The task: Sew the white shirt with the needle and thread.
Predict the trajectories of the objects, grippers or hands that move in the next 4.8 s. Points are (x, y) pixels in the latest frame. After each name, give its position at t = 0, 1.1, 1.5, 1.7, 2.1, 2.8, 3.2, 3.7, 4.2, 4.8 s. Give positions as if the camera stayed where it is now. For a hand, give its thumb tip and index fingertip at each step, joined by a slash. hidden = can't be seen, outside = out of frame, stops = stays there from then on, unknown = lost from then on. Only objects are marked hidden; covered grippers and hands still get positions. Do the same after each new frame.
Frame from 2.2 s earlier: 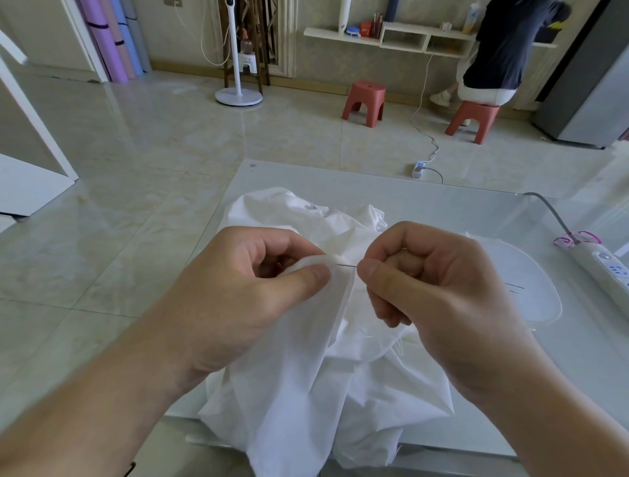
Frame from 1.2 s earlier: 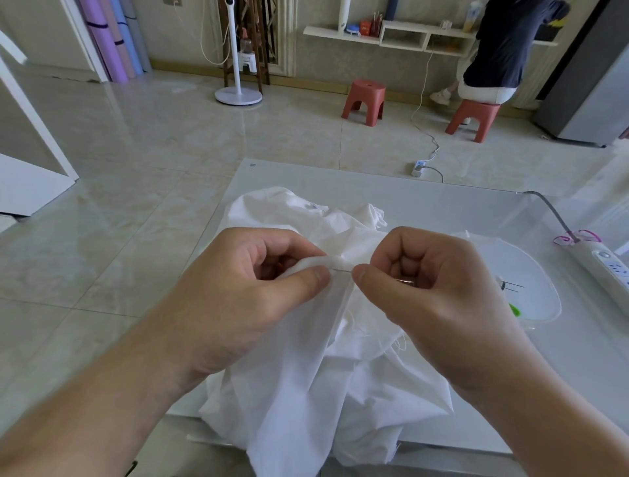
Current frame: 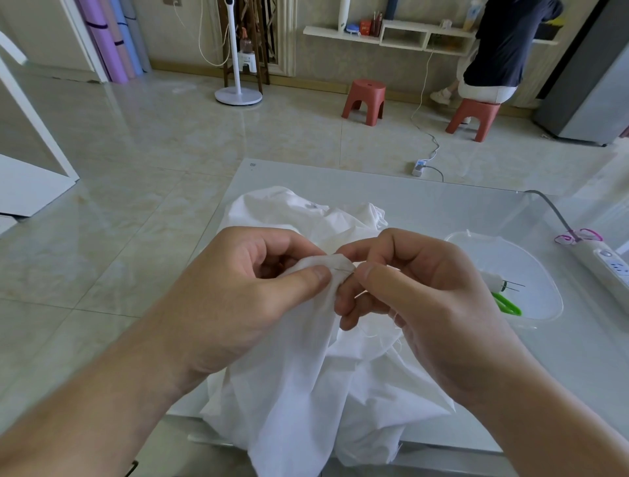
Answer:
sewing needle with white thread: (347, 271) (348, 277) (349, 276) (350, 277) (351, 277) (337, 262) (325, 264) (333, 276) (413, 203) (373, 240)
left hand: (327, 273)/(336, 272) (327, 274)/(330, 275) (327, 272)/(327, 280) (327, 273)/(329, 281) (338, 276)/(339, 280) (346, 270)/(331, 265) (337, 273)/(337, 278) (350, 288)/(341, 298) (333, 286)/(328, 296) (350, 291)/(355, 297)
right hand: (364, 281)/(372, 298) (364, 278)/(379, 292) (358, 287)/(369, 289) (358, 286)/(371, 289) (356, 288)/(374, 290) (360, 278)/(353, 281) (353, 281)/(347, 282) (344, 279)/(345, 281) (401, 233)/(400, 244) (386, 251)/(383, 265)

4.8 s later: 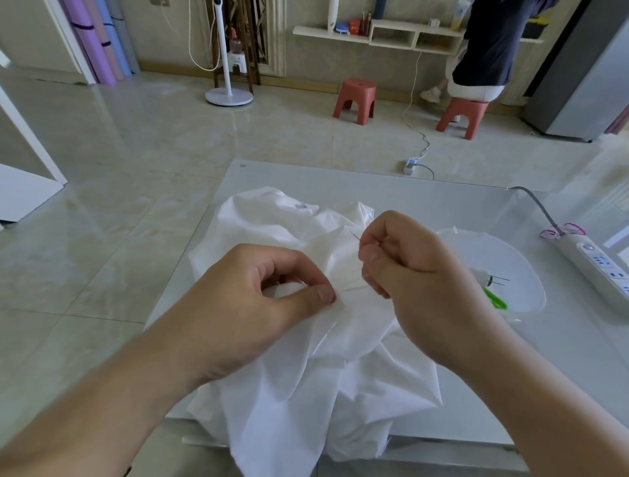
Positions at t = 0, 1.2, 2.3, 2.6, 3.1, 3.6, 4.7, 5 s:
sewing needle with white thread: (358, 238) (403, 263) (394, 263) (352, 270) (396, 258) (393, 248) (346, 267) (347, 265)
left hand: (335, 289)/(339, 294) (327, 279)/(321, 293) (318, 279)/(317, 293) (318, 278)/(320, 291) (318, 277)/(320, 286) (310, 275)/(319, 263) (312, 292)/(316, 274) (329, 289)/(321, 276)
right hand: (370, 249)/(368, 263) (387, 273)/(377, 272) (373, 275)/(376, 288) (326, 290)/(328, 293) (376, 278)/(378, 290) (399, 278)/(393, 284) (327, 281)/(338, 294) (336, 279)/(337, 292)

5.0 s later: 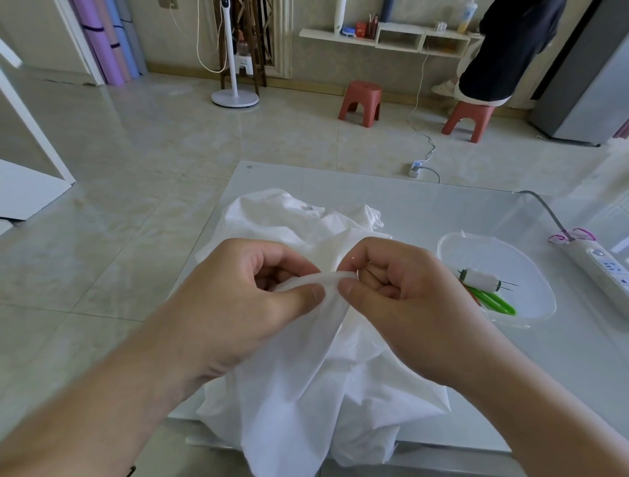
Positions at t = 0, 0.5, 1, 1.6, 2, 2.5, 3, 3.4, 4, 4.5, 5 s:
sewing needle with white thread: (357, 269) (366, 255) (363, 254) (349, 260) (329, 263) (340, 277) (339, 280) (338, 282) (337, 278) (333, 284) (338, 282)
left hand: (339, 292)/(331, 280) (331, 282)/(326, 282) (334, 281)/(328, 279) (329, 278)/(328, 278) (326, 275)/(330, 278) (317, 279)/(327, 280) (326, 276)/(327, 278) (322, 280)/(327, 280) (322, 280)/(325, 281) (323, 274)/(321, 284) (329, 274)/(329, 278)
right hand: (346, 282)/(347, 296) (360, 266)/(350, 266) (359, 262)/(369, 283) (359, 261)/(368, 291) (345, 271)/(348, 294) (360, 282)/(360, 295) (357, 283)/(359, 299) (358, 286)/(361, 301) (355, 275)/(367, 293) (351, 280)/(364, 298) (351, 280)/(367, 298)

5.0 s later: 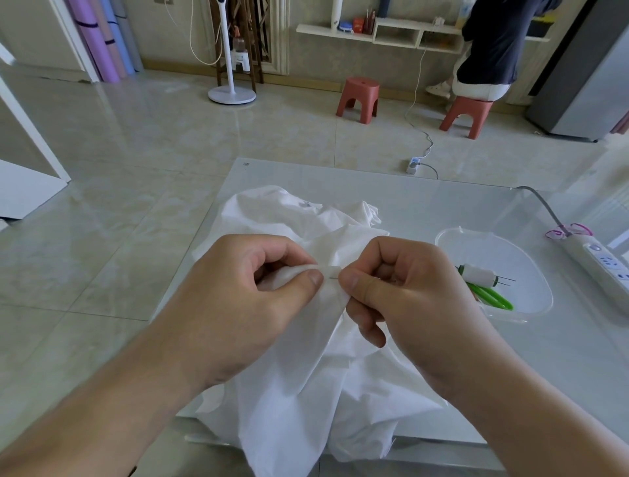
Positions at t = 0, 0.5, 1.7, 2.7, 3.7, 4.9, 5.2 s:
sewing needle with white thread: (334, 278) (338, 278) (330, 269) (326, 264) (391, 212) (376, 268) (383, 268)
left hand: (325, 270)/(325, 274) (320, 272)/(330, 275) (332, 270)/(326, 270) (328, 274)/(329, 282) (350, 284)/(351, 293) (322, 272)/(326, 287) (321, 268)/(326, 283)
right hand: (348, 276)/(364, 294) (344, 281)/(357, 294) (349, 287)/(341, 284) (325, 284)/(318, 264) (384, 236)/(381, 246) (355, 281)/(360, 296) (364, 274)/(356, 273)

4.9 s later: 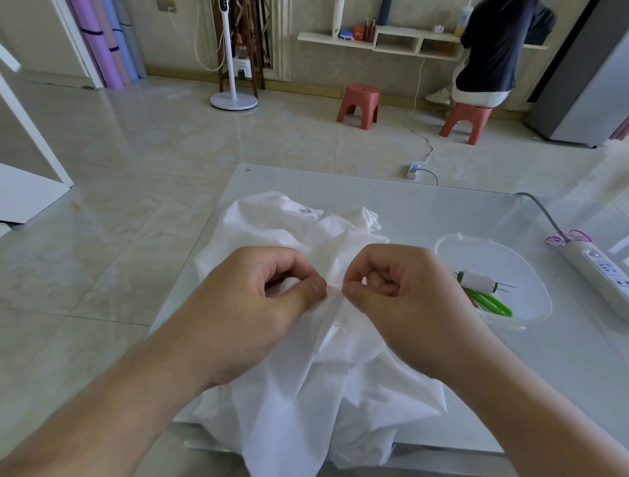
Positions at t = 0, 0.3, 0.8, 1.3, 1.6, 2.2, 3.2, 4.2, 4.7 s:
sewing needle with white thread: (375, 275) (382, 275) (392, 275) (388, 277) (386, 277) (381, 279) hidden hidden hidden
left hand: (323, 279)/(327, 294) (321, 275)/(326, 290) (318, 278)/(322, 294) (322, 280)/(324, 297) (318, 277)/(322, 297) (317, 274)/(321, 293) (311, 279)/(324, 262) (325, 293)/(322, 293) (321, 287)/(328, 288)
right hand: (355, 288)/(360, 303) (363, 281)/(356, 280) (378, 281)/(378, 294) (346, 292)/(354, 307) (367, 291)/(363, 294) (355, 298)/(361, 314) (404, 299)/(393, 304) (344, 285)/(351, 301) (334, 294)/(348, 306)

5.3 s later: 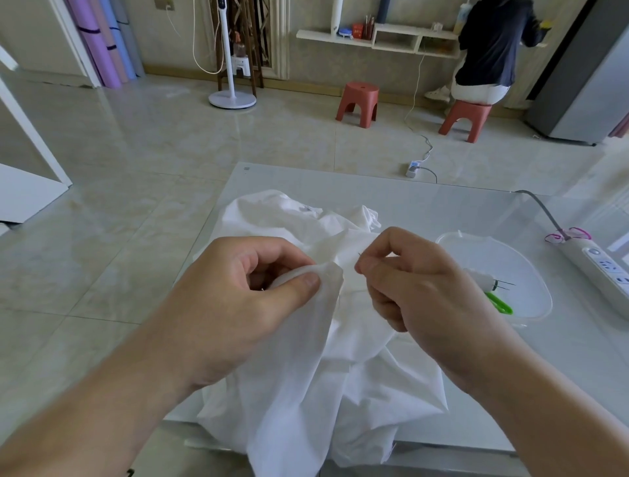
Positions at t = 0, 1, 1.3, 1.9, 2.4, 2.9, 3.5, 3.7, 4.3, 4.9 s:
sewing needle with white thread: (360, 258) (320, 279) (328, 281) (333, 285) (338, 287) (335, 288) (338, 291) (338, 293) (333, 297) (333, 297)
right hand: (370, 263)/(368, 280) (332, 298)/(335, 306) (343, 297)/(347, 306) (352, 295)/(357, 301) (361, 299)/(358, 303) (361, 301)/(356, 306) (360, 292)/(361, 303) (359, 291)/(362, 303) (353, 298)/(364, 311) (344, 303)/(357, 307)

